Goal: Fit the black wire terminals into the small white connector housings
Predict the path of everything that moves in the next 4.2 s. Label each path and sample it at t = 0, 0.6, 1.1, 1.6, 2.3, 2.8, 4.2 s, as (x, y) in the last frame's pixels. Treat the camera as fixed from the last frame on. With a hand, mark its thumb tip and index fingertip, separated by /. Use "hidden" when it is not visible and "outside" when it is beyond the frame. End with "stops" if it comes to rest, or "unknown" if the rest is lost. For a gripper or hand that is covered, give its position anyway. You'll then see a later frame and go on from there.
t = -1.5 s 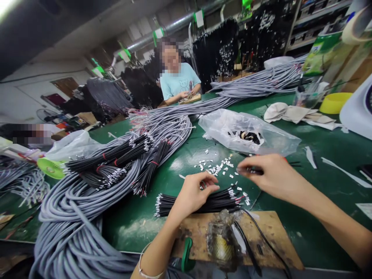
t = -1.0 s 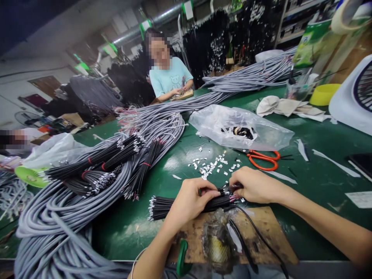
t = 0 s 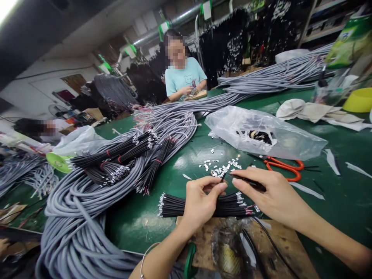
small dark thread snips: (249, 182) (251, 186) (247, 177) (248, 190) (300, 151) (255, 192) (250, 190)
handful of short black wires: (217, 183) (220, 185) (225, 194) (223, 196) (226, 196) (219, 190) (215, 184)
left hand: (227, 184)/(228, 186) (227, 185)/(228, 189) (234, 192)/(241, 193) (236, 194)/(239, 201) (237, 194)/(244, 199) (232, 188)/(238, 196) (228, 184)/(225, 187)
right hand: (236, 181)/(230, 174) (237, 182)/(231, 180) (234, 179)/(241, 188) (237, 187)/(249, 200) (260, 158)/(259, 175) (241, 188)/(232, 187) (236, 187)/(227, 177)

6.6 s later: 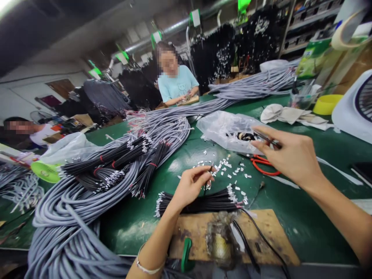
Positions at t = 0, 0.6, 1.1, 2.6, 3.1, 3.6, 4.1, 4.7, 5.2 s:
small dark thread snips: (267, 139) (241, 180) (240, 184) (245, 178) (238, 187) (238, 187) (238, 188) (234, 186) (237, 185)
handful of short black wires: (206, 175) (213, 192) (216, 194) (211, 193) (206, 190) (206, 190) (207, 191) (201, 187) (202, 186)
left hand: (215, 179)/(218, 181) (223, 197)/(222, 198) (221, 197)/(220, 199) (223, 186)/(224, 196) (223, 187)/(221, 191) (223, 188)/(218, 192) (224, 189)/(217, 193) (220, 185)/(209, 189) (221, 185)/(214, 187)
right hand: (255, 146)/(250, 138) (243, 180)/(233, 180) (243, 182)/(233, 184) (228, 176)/(225, 180) (228, 186)/(220, 185) (229, 187)/(220, 184) (230, 189)/(219, 187) (223, 186)/(217, 177) (225, 183)/(218, 179)

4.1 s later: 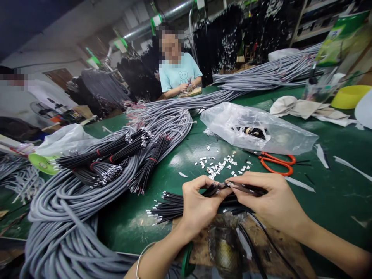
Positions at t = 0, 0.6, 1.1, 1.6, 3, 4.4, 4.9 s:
small dark thread snips: (248, 188) (243, 186) (246, 185) (247, 189) (244, 183) (263, 169) (238, 178)
handful of short black wires: (211, 190) (204, 185) (206, 184) (209, 186) (207, 182) (213, 185) (208, 180)
left hand: (230, 188)/(222, 192) (226, 184)/(214, 187) (228, 183)/(219, 186) (240, 192)/(223, 191) (224, 180)/(217, 187) (233, 187)/(232, 203) (224, 175)/(222, 185)
right hand: (238, 188)/(225, 186) (230, 185)/(222, 175) (233, 182)/(224, 177) (232, 187)/(224, 181) (229, 179)/(221, 176) (253, 166)/(238, 162) (228, 176)/(223, 168)

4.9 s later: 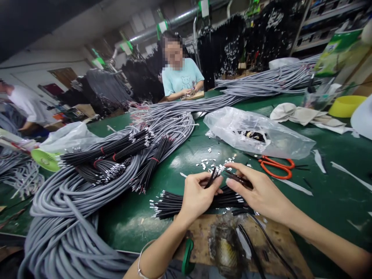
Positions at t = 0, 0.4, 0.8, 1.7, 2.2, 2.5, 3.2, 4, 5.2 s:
small dark thread snips: (239, 180) (242, 185) (247, 185) (245, 186) (254, 173) (245, 184) stops
handful of short black wires: (210, 181) (209, 184) (207, 182) (212, 188) (210, 183) (207, 180) (208, 184) stops
left hand: (226, 176)/(223, 185) (225, 181)/(217, 189) (226, 181)/(225, 189) (232, 189)/(213, 195) (229, 186)/(229, 195) (222, 182)/(220, 188) (227, 183)/(223, 192) (232, 183)/(228, 190) (225, 181)/(217, 190)
right hand: (230, 177)/(224, 170) (230, 180)/(221, 178) (232, 179)/(224, 178) (232, 187)/(224, 188) (237, 172)/(235, 175) (235, 185)/(226, 183) (230, 179)/(223, 177) (230, 181)/(227, 178) (230, 179)/(223, 171)

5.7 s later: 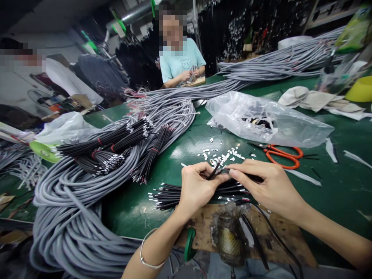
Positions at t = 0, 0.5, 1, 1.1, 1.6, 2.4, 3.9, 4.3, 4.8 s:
small dark thread snips: (247, 176) (254, 173) (255, 169) (259, 166) (248, 171) (251, 172) (249, 174) (249, 175) (245, 176)
left hand: (229, 174)/(212, 183) (233, 179)/(216, 186) (234, 181)/(233, 190) (229, 177)/(232, 183) (226, 172)/(214, 178) (227, 170)/(224, 178) (231, 175)/(230, 177) (232, 176)/(229, 176) (234, 180)/(232, 184)
right hand: (232, 172)/(224, 169) (235, 174)/(231, 176) (242, 168)/(235, 170) (241, 164)/(239, 169) (233, 167)/(227, 162) (233, 169)/(227, 167) (234, 172)/(230, 173) (237, 174)/(230, 172) (240, 174)/(231, 171)

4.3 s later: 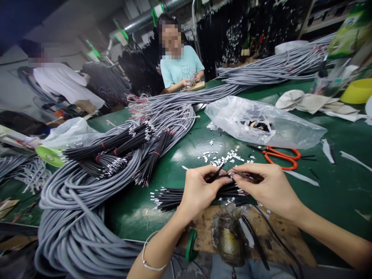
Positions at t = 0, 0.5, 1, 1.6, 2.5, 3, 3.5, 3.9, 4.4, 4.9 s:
small dark thread snips: (248, 177) (244, 178) (243, 171) (243, 180) (242, 179) (242, 182) (241, 181) (241, 181) (250, 171) (244, 178)
handful of short black wires: (213, 176) (215, 178) (208, 170) (209, 176) (208, 173) (209, 176) (213, 179) (214, 179) (205, 166) (209, 176)
left hand: (231, 178)/(228, 178) (233, 182)/(232, 185) (221, 170)/(219, 177) (224, 175)/(213, 183) (225, 173)/(209, 182) (224, 176)/(209, 184) (230, 179)/(215, 186) (233, 183)/(222, 187) (217, 170)/(219, 171) (225, 176)/(214, 182)
right hand: (236, 176)/(229, 173) (239, 175)/(230, 172) (231, 172)/(227, 161) (229, 175)/(222, 170) (229, 177)/(224, 167) (230, 177)/(222, 171) (230, 179)/(224, 173) (234, 181)/(226, 180) (238, 170)/(231, 158) (231, 174)/(223, 167)

